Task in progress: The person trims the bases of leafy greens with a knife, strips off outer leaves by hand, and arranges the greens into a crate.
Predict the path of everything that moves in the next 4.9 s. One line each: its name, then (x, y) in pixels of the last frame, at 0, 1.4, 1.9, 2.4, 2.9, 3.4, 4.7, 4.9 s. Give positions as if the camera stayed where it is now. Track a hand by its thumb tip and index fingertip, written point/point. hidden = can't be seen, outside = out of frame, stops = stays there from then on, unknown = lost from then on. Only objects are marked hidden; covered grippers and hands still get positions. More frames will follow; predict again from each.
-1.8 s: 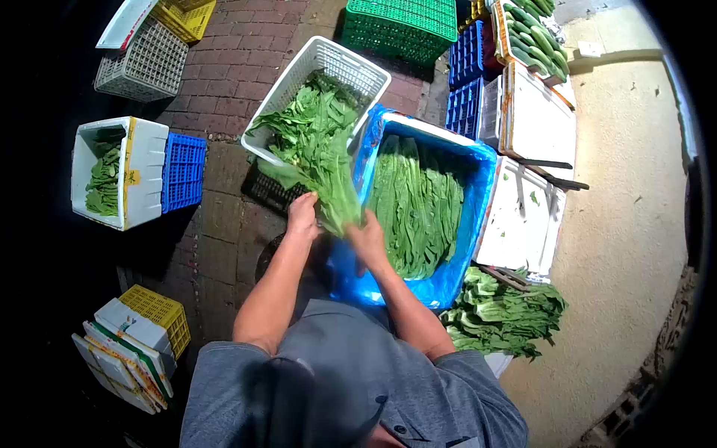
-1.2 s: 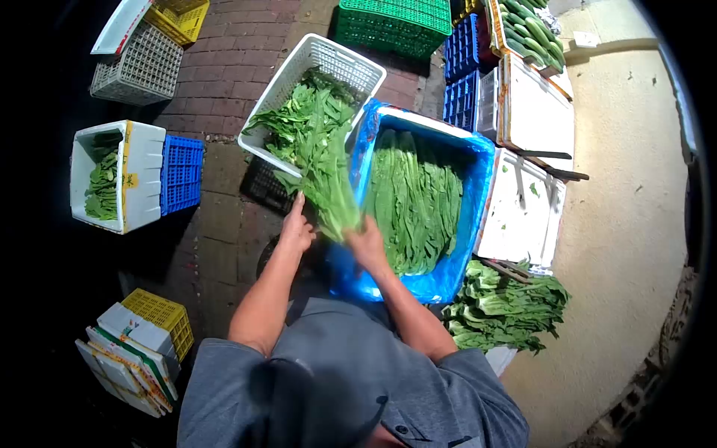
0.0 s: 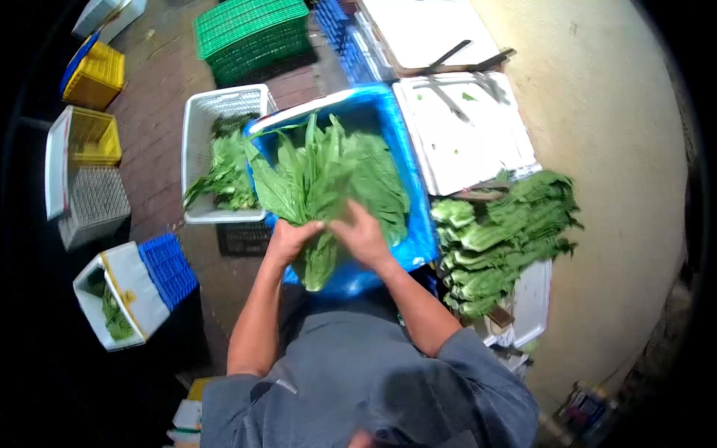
small knife with red-tipped black handle: hidden (531, 229) (536, 237) (484, 291) hidden hidden hidden (411, 213)
long-leaf lettuce head: (310, 196) (532, 195) (521, 195) (521, 195) hidden hidden hidden hidden
long-leaf lettuce head: hidden hidden hidden hidden hidden hidden (295, 167) (334, 159)
bunch of long-leaf lettuce heads: hidden hidden hidden hidden (323, 202) (325, 197) (329, 186) (365, 188)
left hand: (321, 224)/(319, 210) (297, 294)/(291, 287) (325, 275)/(323, 282) (347, 228)/(339, 227) (294, 149)/(281, 145) (289, 141)/(285, 147) (313, 196)/(298, 186) (358, 190)/(350, 171)
right hand: (334, 225)/(344, 209) (547, 208)/(544, 215) (550, 209)/(544, 219) (488, 256)/(483, 255) (333, 172)/(338, 165) (302, 146)/(314, 144) (348, 196)/(347, 180) (387, 204)/(396, 190)

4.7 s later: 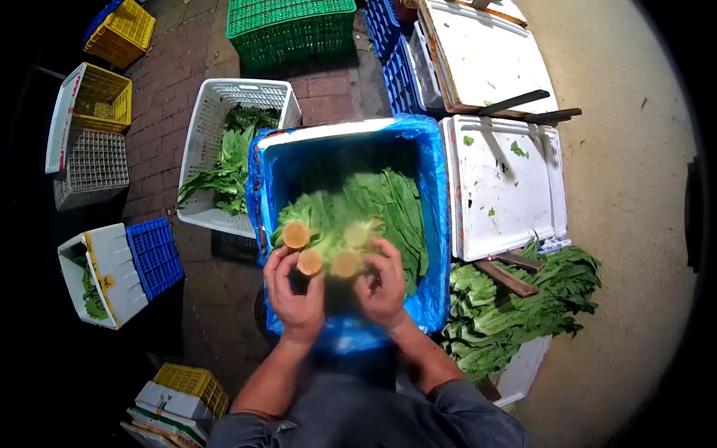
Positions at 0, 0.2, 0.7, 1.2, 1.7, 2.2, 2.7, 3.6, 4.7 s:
small knife with red-tipped black handle: hidden (436, 315) (450, 337) (469, 252) (416, 361) (351, 357) hidden hidden hidden
long-leaf lettuce head: (300, 224) (355, 231) (413, 225) (406, 220) (326, 229) (180, 252) (160, 262) (151, 270) (136, 271)
bunch of long-leaf lettuce heads: (342, 241) (386, 258) (398, 264) (397, 266) (390, 259) stops
left hand: (317, 271)/(300, 255) (380, 289)/(375, 268) (450, 285)/(459, 268) (439, 320)/(449, 298) (371, 294)/(367, 260) (168, 264)/(194, 240) (158, 259)/(186, 246) (148, 259)/(171, 246) (141, 271)/(153, 253)
right hand: (363, 273)/(367, 256) (409, 296)/(425, 282) (470, 307)/(479, 298) (456, 258)/(462, 254) (414, 314)/(421, 287) (356, 320)/(334, 329) (205, 323)/(199, 270) (173, 291)/(160, 264) (151, 288)/(145, 260)

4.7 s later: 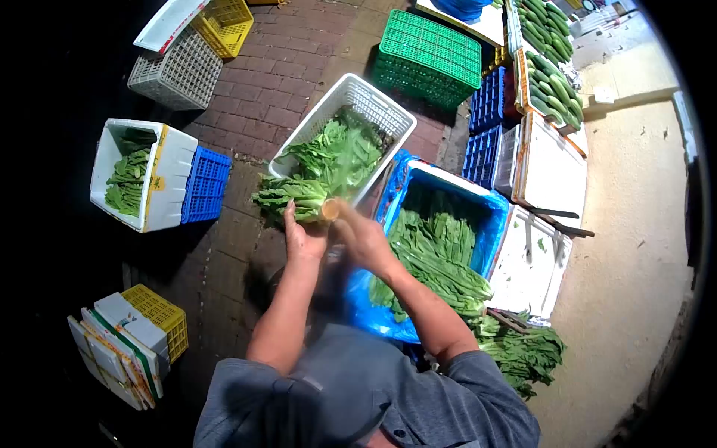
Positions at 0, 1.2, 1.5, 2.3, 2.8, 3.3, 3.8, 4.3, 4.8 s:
small knife with red-tipped black handle: hidden (372, 230) (349, 274) (394, 259) (461, 346) (487, 380) (500, 397) (491, 389) (491, 405)
long-leaf lettuce head: (299, 199) (315, 202) (294, 193) (250, 226) (409, 225) (528, 367) (530, 392) (519, 374) (521, 374)
left hand: (292, 200)/(307, 192) (292, 198)/(313, 196) (283, 211)/(305, 191) (247, 257)/(274, 217) (408, 281)/(410, 257) (539, 375)/(531, 344) (412, 303)/(401, 299) (413, 307)/(404, 305) (482, 301)/(486, 283)
right hand: (339, 222)/(340, 199) (346, 174)/(346, 195) (337, 224)/(329, 233) (388, 218)/(388, 210) (413, 296)/(426, 263) (520, 386)/(526, 370) (520, 388)/(519, 391) (511, 376)/(510, 382) (512, 391)/(508, 386)

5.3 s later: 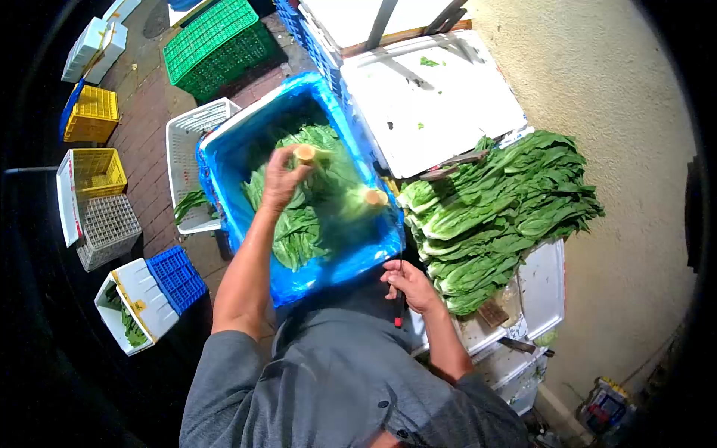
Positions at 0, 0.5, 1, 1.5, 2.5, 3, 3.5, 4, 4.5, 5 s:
small knife with red-tipped black handle: (399, 302) (346, 298) hidden hidden hidden (174, 260) (326, 264) (465, 254) (535, 244) (535, 229)
long-leaf lettuce head: (308, 166) (173, 213) (126, 260) (122, 263) (117, 265) (135, 258) (174, 204) (534, 193) (567, 206) (561, 202)
left hand: (309, 167)/(300, 148) (153, 203)/(147, 184) (138, 258)/(120, 244) (136, 261)/(120, 249) (128, 263)/(110, 258) (137, 269)/(118, 260) (184, 283)/(149, 255) (272, 260)/(266, 240) (260, 275)/(254, 270) (271, 254)/(263, 246)
right hand: (389, 278)/(386, 267) (331, 269)/(328, 261) (136, 272)/(122, 230) (127, 264)/(121, 244) (119, 245)/(123, 238) (140, 228)/(151, 246) (188, 230)/(186, 219) (530, 246)/(518, 214) (551, 217)/(563, 222) (543, 211)/(556, 218)

